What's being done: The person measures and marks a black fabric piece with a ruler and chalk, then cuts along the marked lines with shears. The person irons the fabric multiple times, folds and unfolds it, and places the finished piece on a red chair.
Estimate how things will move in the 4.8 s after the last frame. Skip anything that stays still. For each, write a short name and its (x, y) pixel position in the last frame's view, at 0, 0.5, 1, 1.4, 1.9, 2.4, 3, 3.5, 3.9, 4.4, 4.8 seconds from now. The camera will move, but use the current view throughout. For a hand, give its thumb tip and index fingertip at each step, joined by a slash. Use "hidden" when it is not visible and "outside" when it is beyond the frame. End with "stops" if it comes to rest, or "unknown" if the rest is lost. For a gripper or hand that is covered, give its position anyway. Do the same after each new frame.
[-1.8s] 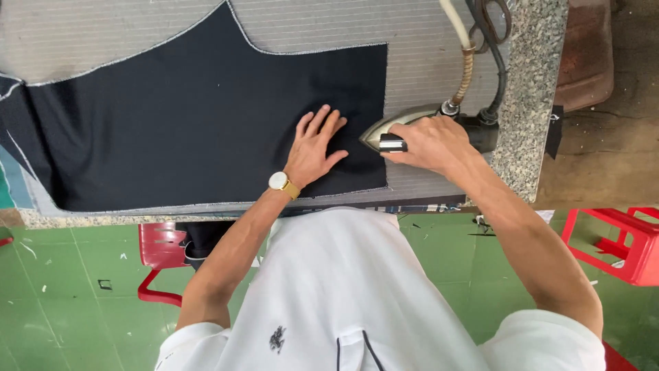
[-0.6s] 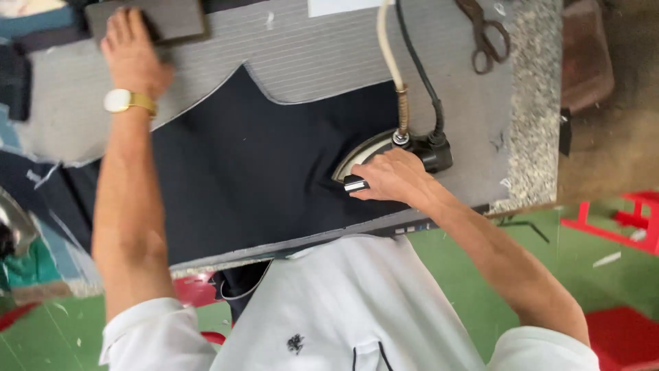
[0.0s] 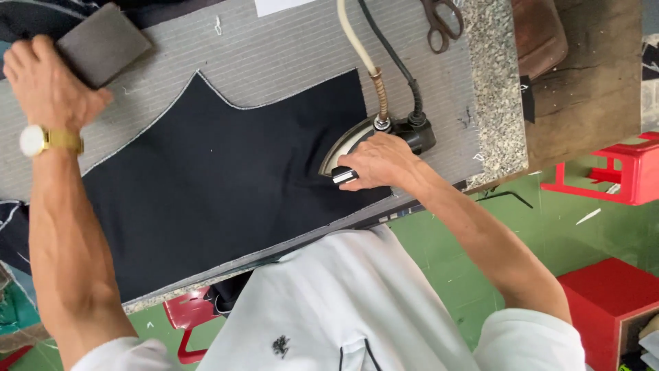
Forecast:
black steam iron with hose: (378, 149) (380, 146) (427, 142) (465, 127) (464, 123) (465, 120) (455, 132) (374, 158) (379, 152) (456, 129) (474, 110)
dark rectangular pressing block: (98, 49) (178, 184) (328, 182) (355, 161) (353, 162) (351, 162) (91, 78) (90, 87) (194, 139) (355, 162) (356, 162)
left hand: (100, 95)/(50, 55) (197, 204)/(167, 178) (338, 201)/(341, 177) (359, 182)/(369, 158) (358, 182)/(367, 158) (354, 183)/(362, 159) (117, 112)/(85, 81) (117, 110)/(80, 83) (222, 174)/(196, 148) (361, 181)/(369, 158) (361, 184)/(369, 157)
right hand: (343, 187)/(358, 168) (344, 188)/(350, 169) (391, 161)/(399, 148) (438, 110)/(455, 105) (441, 99)/(458, 100) (443, 96)/(460, 94) (428, 142)/(433, 114) (335, 193)/(341, 173) (341, 182)/(342, 167) (427, 122)/(442, 111) (457, 77)/(480, 50)

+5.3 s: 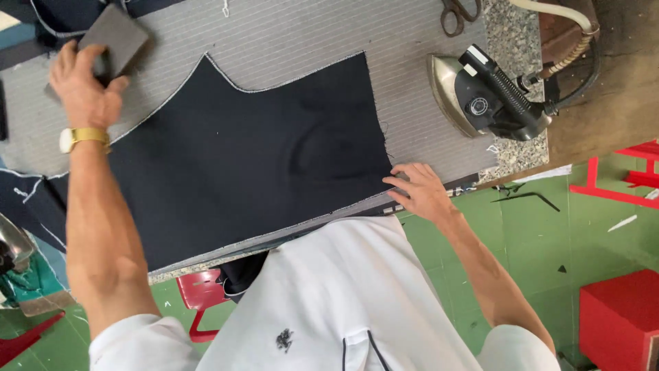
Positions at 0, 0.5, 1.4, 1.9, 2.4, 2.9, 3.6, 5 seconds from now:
black steam iron with hose: (484, 98) (484, 98) (484, 98) (477, 100) (391, 119) (200, 91) (359, 94) (328, 129)
black fabric trouser panel: (211, 170) (205, 164) (222, 160) (206, 159) stops
dark rectangular pressing block: (103, 52) (97, 88) (97, 88) (97, 88) (97, 88) (97, 88) hidden (107, 71)
left hand: (128, 83)/(104, 47) (272, 219)/(264, 183) (167, 102)/(142, 103) (259, 179)/(232, 160) (278, 196)/(244, 180) (277, 196)/(246, 179) (281, 196)/(247, 179) (119, 101)/(72, 70)
right hand: (389, 191)/(384, 181) (380, 157)/(383, 159) (378, 103)/(374, 94) (478, 91)/(496, 52) (364, 128)/(384, 105) (160, 108)/(182, 92) (333, 97)/(363, 81) (296, 167)/(322, 150)

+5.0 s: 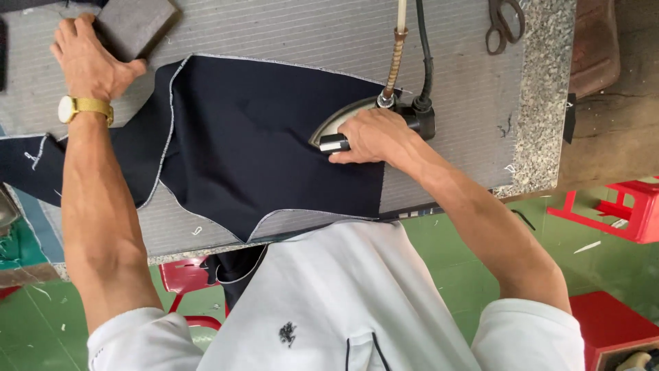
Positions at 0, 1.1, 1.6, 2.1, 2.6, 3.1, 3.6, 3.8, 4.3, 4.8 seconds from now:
black steam iron with hose: (373, 126) (478, 190) (543, 182) (559, 180) (648, 175) outside (644, 82) stops
black fabric trouser panel: (221, 139) (221, 139) (221, 139) (221, 139) (221, 139) (221, 139) (235, 146) (231, 140) (214, 149) (250, 154)
dark rectangular pressing block: (129, 29) (351, 142) (353, 145) (362, 16) (364, 21) (364, 21) (364, 21) (364, 21) (364, 21) outside
left hand: (142, 65)/(95, 23) (337, 167)/(348, 124) (341, 169)/(352, 127) (414, 79)/(432, 62) (406, 123)/(406, 118) (376, 191)/(362, 188) (378, 199)/(365, 196) (377, 193)/(357, 192) (268, 147)/(251, 135) (381, 220)/(395, 175)
right hand: (332, 161)/(358, 146) (425, 196)/(439, 193) (481, 157)/(500, 162) (490, 147)/(506, 142) (560, 125)/(571, 118) (629, 8)/(645, 49) (606, 39)/(636, 38) (417, 110)/(420, 96) (321, 160)/(316, 140) (352, 77)/(334, 24)

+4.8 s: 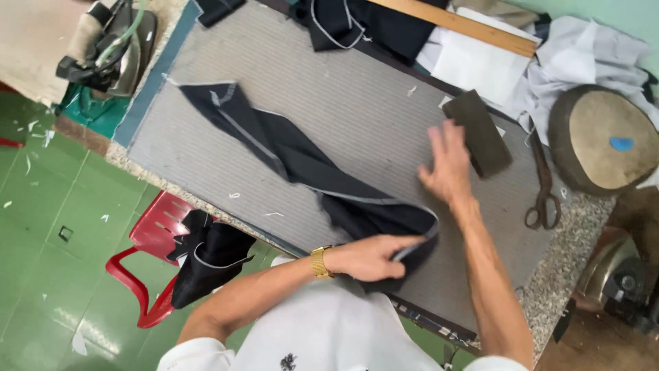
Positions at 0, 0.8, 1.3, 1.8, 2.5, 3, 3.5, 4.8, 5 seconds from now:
black fabric trouser panel: (314, 170) (312, 262) (325, 179) (386, 121) (347, 115) (346, 142) (323, 170) (313, 164) (313, 164)
left hand: (396, 270)/(426, 245) (233, 239)/(252, 238) (191, 102)/(222, 78) (133, 64)/(134, 82) (157, 51)/(167, 29) (138, 117)/(153, 86) (156, 168)/(169, 143) (417, 255)/(426, 226) (417, 254)/(425, 224)
right hand: (423, 170)/(436, 131) (408, 305)/(409, 298) (468, 248)/(475, 237) (528, 257)/(532, 239) (557, 202)/(562, 195) (491, 290)/(511, 259) (501, 318)/(502, 289) (635, 284)/outside (635, 281)/(641, 291)

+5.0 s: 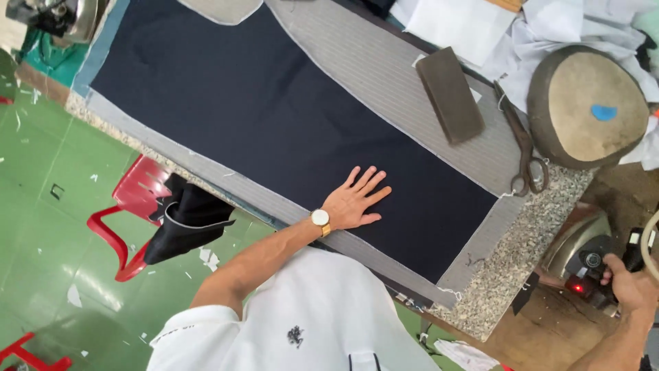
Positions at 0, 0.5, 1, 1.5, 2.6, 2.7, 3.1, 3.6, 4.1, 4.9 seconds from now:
black steam iron with hose: (587, 256) (529, 298) (248, 164) outside outside (236, 19) (339, 130) (467, 223) (253, 128) (368, 210)
left hand: (381, 218)/(391, 187) (381, 215)/(389, 186) (184, 103)/(170, 78) (179, 106)/(168, 81) (170, 102)/(160, 78) (174, 104)/(165, 80) (177, 101)/(167, 78) (179, 104)/(169, 81) (174, 100)/(168, 80) (281, 145)/(284, 130)
right hand: (607, 256)/(612, 266) (545, 292)/(552, 299) (264, 183)/(291, 183) outside/(207, 1) outside outside/(265, 11) (345, 106)/(362, 128) (501, 190)/(499, 222) (229, 132)/(258, 136) (351, 186)/(367, 198)

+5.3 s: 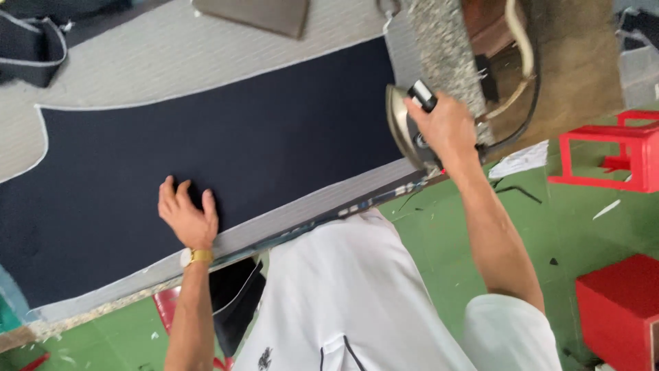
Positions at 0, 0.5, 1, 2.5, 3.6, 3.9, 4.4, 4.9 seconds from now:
black steam iron with hose: (424, 128) (512, 47) (503, 13) stops
large tailor's shears: (388, 6) (388, 6) (388, 6) (447, 83) (443, 155) (416, 221) (413, 216) (418, 127)
left hand: (209, 190)/(188, 182) (214, 194)/(193, 188) (211, 193)/(191, 188) (216, 195)/(194, 189) (224, 194)/(202, 183) (245, 187)/(232, 174) stops
right hand: (406, 101)/(432, 114) (495, 6)/(517, 24) outside (460, 107)/(462, 86) (445, 187)/(442, 172) (411, 245)/(407, 236) (399, 243)/(409, 237) (413, 172)/(425, 151)

